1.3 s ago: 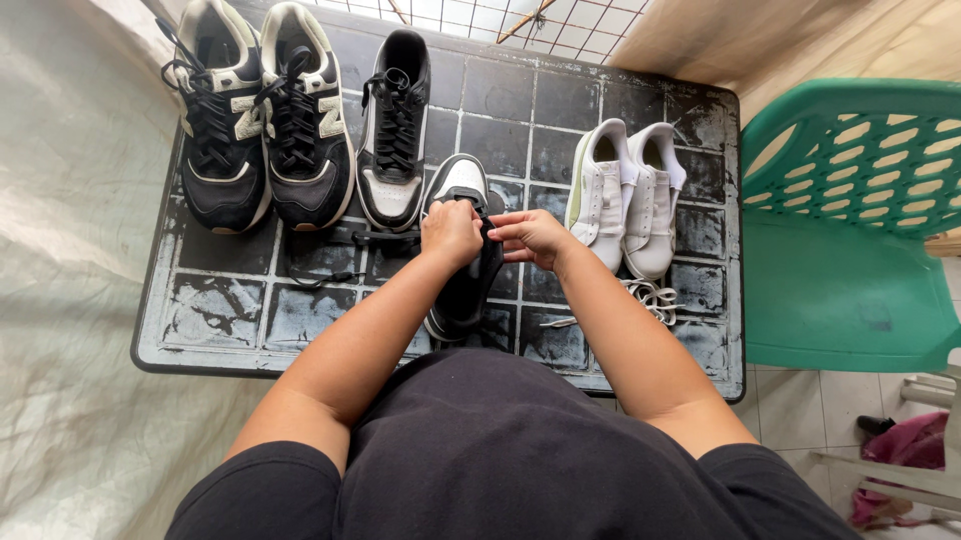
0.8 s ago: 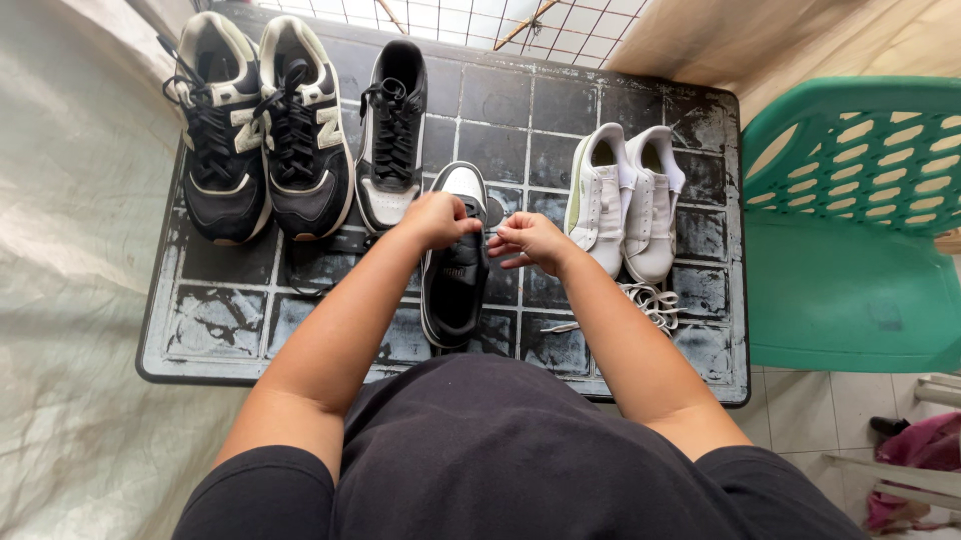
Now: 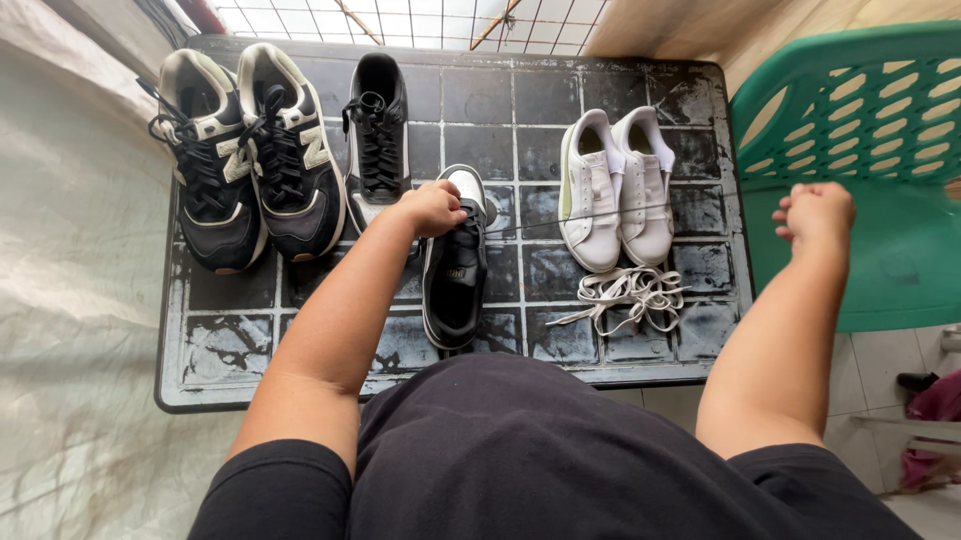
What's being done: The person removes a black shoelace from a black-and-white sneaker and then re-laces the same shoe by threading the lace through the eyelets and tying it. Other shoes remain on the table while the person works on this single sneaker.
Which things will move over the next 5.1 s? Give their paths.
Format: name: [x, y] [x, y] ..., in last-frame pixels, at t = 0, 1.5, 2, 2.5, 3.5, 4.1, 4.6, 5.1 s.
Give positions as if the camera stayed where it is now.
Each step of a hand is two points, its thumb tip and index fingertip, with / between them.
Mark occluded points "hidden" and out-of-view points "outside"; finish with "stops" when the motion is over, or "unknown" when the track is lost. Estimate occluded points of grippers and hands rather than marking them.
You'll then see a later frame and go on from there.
black shoelace: [480, 233] [461, 232] [455, 234] [454, 220] [482, 227] [446, 237] [444, 229] [438, 238]
left hand: [465, 215]/[459, 215] [444, 237]/[430, 242] [413, 247]/[407, 242] [540, 159]/[544, 178] [484, 243]/[462, 213] [431, 253]/[435, 245] [432, 241]/[435, 244] [230, 271]/[232, 266]
right hand: [777, 186]/[774, 187] [474, 229]/[478, 244] [530, 206]/[537, 221] [545, 159]/[554, 183] [760, 5]/[757, 7] [447, 245]/[448, 241] [440, 246]/[443, 244] [472, 245]/[465, 216]

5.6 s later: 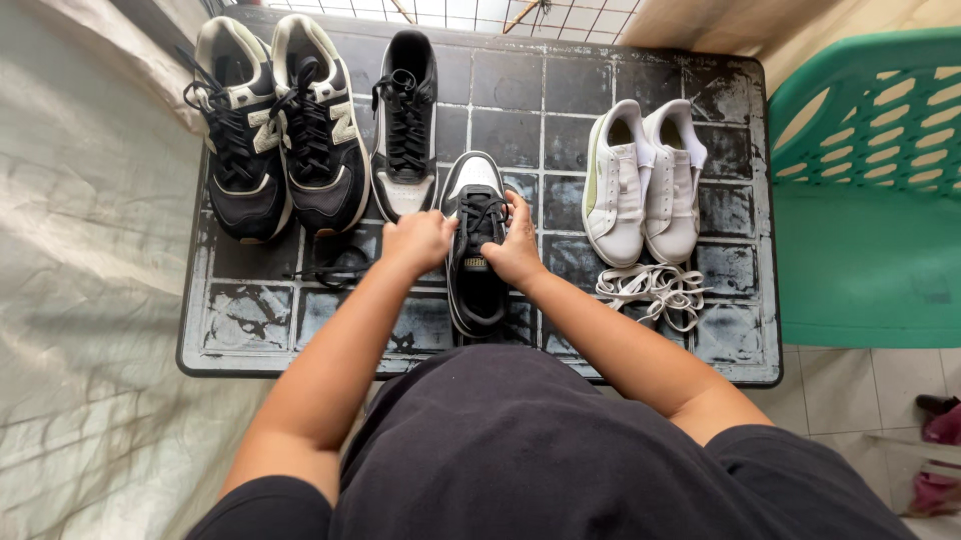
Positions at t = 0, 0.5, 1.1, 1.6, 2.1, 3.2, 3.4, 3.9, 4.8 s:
black shoelace: [475, 219] [461, 225] [471, 221] [435, 212] [428, 203] [492, 214] [493, 215] [497, 224] [483, 226]
left hand: [447, 219]/[436, 225] [379, 260]/[372, 271] [463, 223]/[451, 227] [323, 107]/[336, 119] [302, 43]/[320, 74] [503, 226]/[497, 225] [504, 228]/[499, 226] [496, 223]/[490, 210] [480, 225]/[493, 203]
right hand: [485, 243]/[510, 189] [491, 241]/[501, 197] [489, 242]/[497, 205] [446, 210]/[456, 170] [422, 179]/[437, 194] [522, 233]/[509, 227] [524, 233]/[509, 227] [511, 227]/[509, 230] [638, 161]/[638, 135]

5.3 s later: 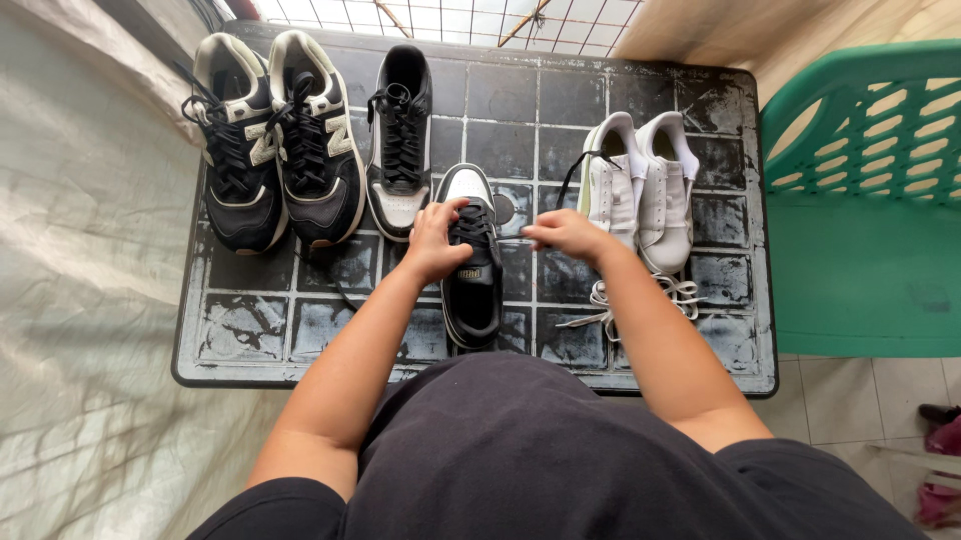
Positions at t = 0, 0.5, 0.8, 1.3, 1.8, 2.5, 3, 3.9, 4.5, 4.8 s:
left hand: [464, 249]/[466, 203] [450, 233]/[443, 245] [444, 230]/[438, 240] [552, 208]/[553, 223] [548, 272]/[548, 270] [467, 261]/[453, 245] [448, 254]/[450, 246] [283, 258]/[283, 254] [449, 243]/[450, 236] [451, 252]/[450, 247]
right hand: [529, 231]/[535, 245] [487, 234]/[492, 245] [498, 229]/[503, 241] [619, 134]/[611, 159] [730, 71]/[703, 98] [492, 209]/[485, 202] [467, 248]/[467, 244] [482, 256]/[486, 208] [477, 264]/[506, 212] [473, 254]/[476, 239]

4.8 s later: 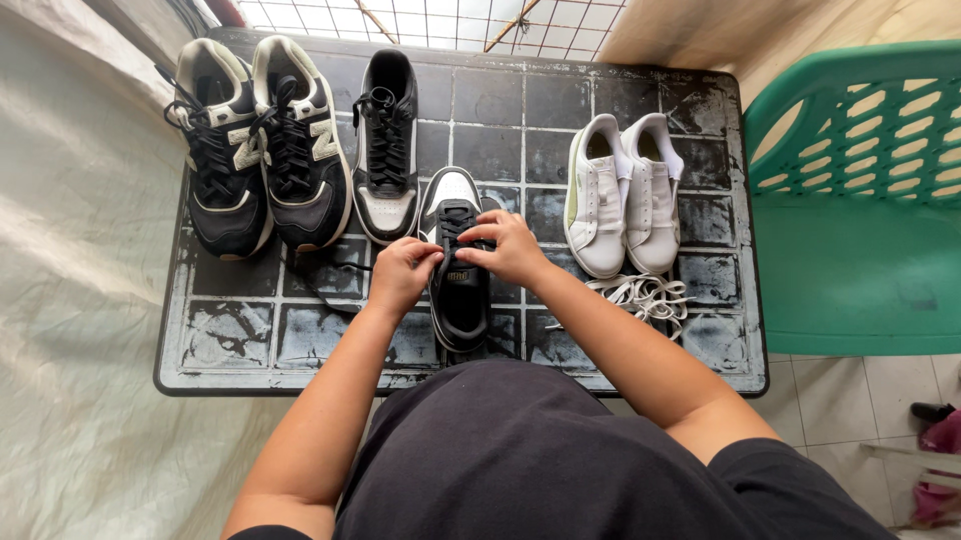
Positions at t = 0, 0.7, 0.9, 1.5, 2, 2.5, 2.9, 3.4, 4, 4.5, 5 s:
black shoelace: [455, 235] [446, 246] [449, 244] [454, 236] [458, 232] [451, 234] [445, 235] [448, 235] [486, 237] stops
left hand: [440, 256]/[439, 251] [400, 274]/[407, 287] [410, 264]/[411, 266] [402, 260]/[409, 266] [443, 232]/[432, 242] [346, 190]/[356, 197] [104, 19]/[127, 51] [129, 16]/[157, 41] [485, 242]/[487, 234] [486, 243]/[493, 237] [489, 241]/[501, 227]
right hand: [462, 257]/[465, 243] [445, 220]/[456, 220] [458, 232]/[472, 200] [482, 259]/[484, 218] [483, 257]/[477, 224] [482, 258]/[480, 222] [484, 257]/[481, 223] [479, 259]/[485, 222] [506, 244]/[499, 245] [512, 240]/[501, 242] [509, 228]/[507, 235]

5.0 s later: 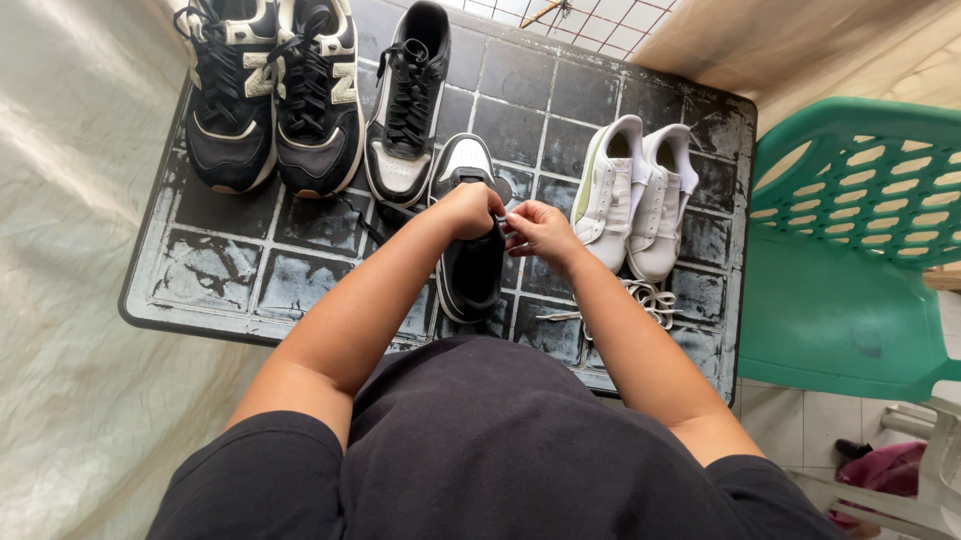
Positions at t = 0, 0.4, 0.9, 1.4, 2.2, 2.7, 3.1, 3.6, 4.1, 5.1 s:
black shoelace: [494, 218] [496, 221] [489, 222] [473, 210] [469, 208] [465, 212] [469, 212] [469, 211] [463, 210] [462, 207]
left hand: [489, 222]/[503, 211] [480, 218]/[501, 216] [465, 203]/[492, 185] [461, 219]/[456, 207] [456, 206]/[441, 212] [440, 216]/[428, 230] [436, 221]/[424, 234] [444, 207]/[426, 211] [446, 232]/[444, 234] [442, 237]/[448, 233]
right hand: [512, 213]/[509, 219] [730, 182]/[725, 180] [514, 205]/[509, 191] [498, 218]/[501, 233] [495, 220]/[497, 238] [528, 218]/[531, 236] [727, 157]/[720, 176] [752, 128]/[732, 137] [471, 224]/[469, 223] [462, 233]/[464, 231]

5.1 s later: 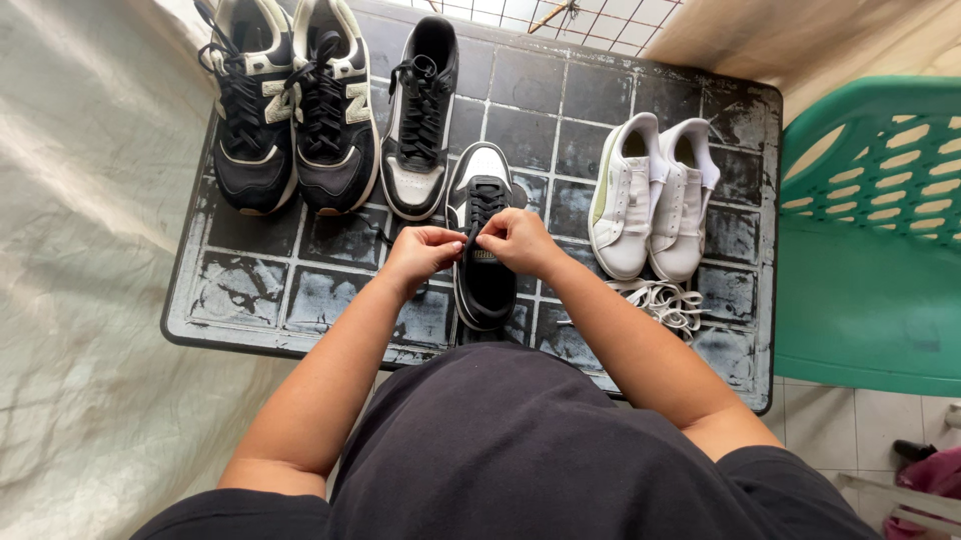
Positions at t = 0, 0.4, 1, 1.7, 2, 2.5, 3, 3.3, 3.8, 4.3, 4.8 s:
black-and-white Puma sneaker: [482, 239] [482, 238] [480, 236] [483, 235] [487, 229] [490, 229] stops
black shoelace: [479, 214] [482, 213] [470, 222] [483, 217] [484, 207] [481, 206] [487, 210] [504, 206] [506, 201] [501, 194] [533, 224]
left hand: [460, 245]/[466, 241] [466, 241]/[466, 238] [205, 185]/[214, 179] [473, 233]/[461, 244] [418, 168]/[422, 181] outside/[243, 4] [383, 84]/[392, 63] [516, 216]/[514, 213] [523, 229]/[519, 225] [529, 229]/[526, 227] [532, 211]/[512, 217]
right hand: [480, 240]/[482, 238] [476, 245]/[479, 240] [489, 263]/[498, 211] [502, 249]/[508, 208] [512, 241]/[518, 200] [513, 242]/[515, 208] [506, 239]/[518, 219] [523, 233]/[521, 225] [543, 219]/[533, 217] [546, 218]/[535, 224] [580, 210]/[573, 215]

